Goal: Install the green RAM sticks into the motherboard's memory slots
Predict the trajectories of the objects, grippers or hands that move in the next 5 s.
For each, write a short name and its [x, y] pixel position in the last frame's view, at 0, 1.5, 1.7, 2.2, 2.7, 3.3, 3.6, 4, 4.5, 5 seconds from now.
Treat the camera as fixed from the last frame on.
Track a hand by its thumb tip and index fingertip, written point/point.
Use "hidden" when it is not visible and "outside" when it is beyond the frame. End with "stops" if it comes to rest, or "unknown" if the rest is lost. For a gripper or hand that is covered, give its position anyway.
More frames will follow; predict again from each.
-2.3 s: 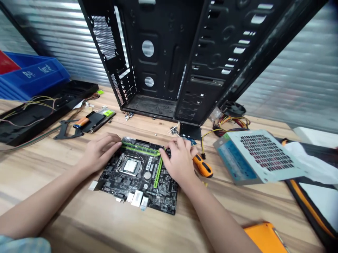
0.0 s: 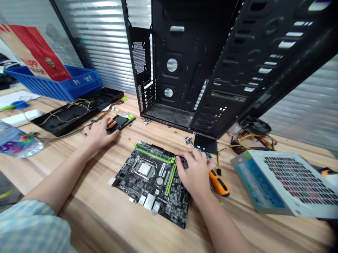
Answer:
left hand: [119, 130]/[112, 120] [120, 128]/[114, 117] [120, 129]/[114, 116] [121, 129]/[116, 119] [120, 131]/[116, 117] [119, 133]/[114, 116] [117, 134]/[112, 113] stops

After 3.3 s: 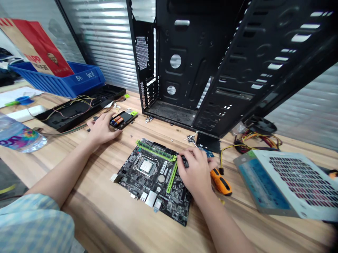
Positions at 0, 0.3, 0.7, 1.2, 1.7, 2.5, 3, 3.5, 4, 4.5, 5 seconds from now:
left hand: [121, 130]/[116, 113] [119, 131]/[114, 109] [119, 131]/[114, 107] [121, 131]/[115, 107] [116, 132]/[115, 107] [116, 125]/[113, 111] [122, 127]/[123, 120] unknown

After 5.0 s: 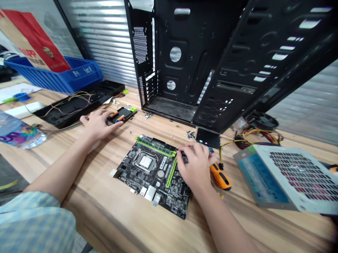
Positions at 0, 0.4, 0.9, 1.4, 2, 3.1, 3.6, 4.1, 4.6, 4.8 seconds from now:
left hand: [121, 122]/[117, 115] [123, 127]/[120, 116] [121, 125]/[115, 114] [121, 125]/[114, 115] [120, 127]/[117, 114] [122, 128]/[121, 114] [125, 129]/[124, 115] [125, 130]/[126, 117] [121, 123]/[118, 112] [121, 123]/[118, 114]

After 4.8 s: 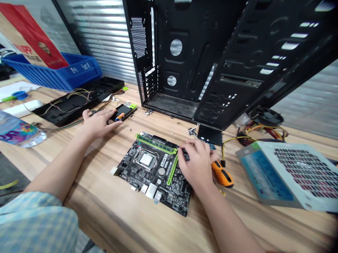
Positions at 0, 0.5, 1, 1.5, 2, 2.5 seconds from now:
left hand: [121, 121]/[117, 111] [120, 121]/[115, 111] [119, 124]/[116, 115] [106, 120]/[112, 112] [104, 117]/[112, 112] [104, 117]/[113, 113]

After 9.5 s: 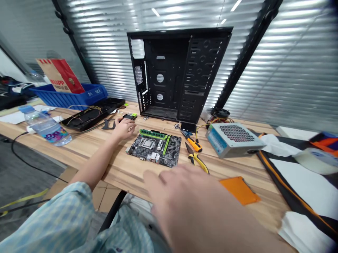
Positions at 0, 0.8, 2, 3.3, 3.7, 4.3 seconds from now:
right hand: [159, 195]/[151, 186] [168, 134]/[167, 133] [167, 137]/[167, 135] stops

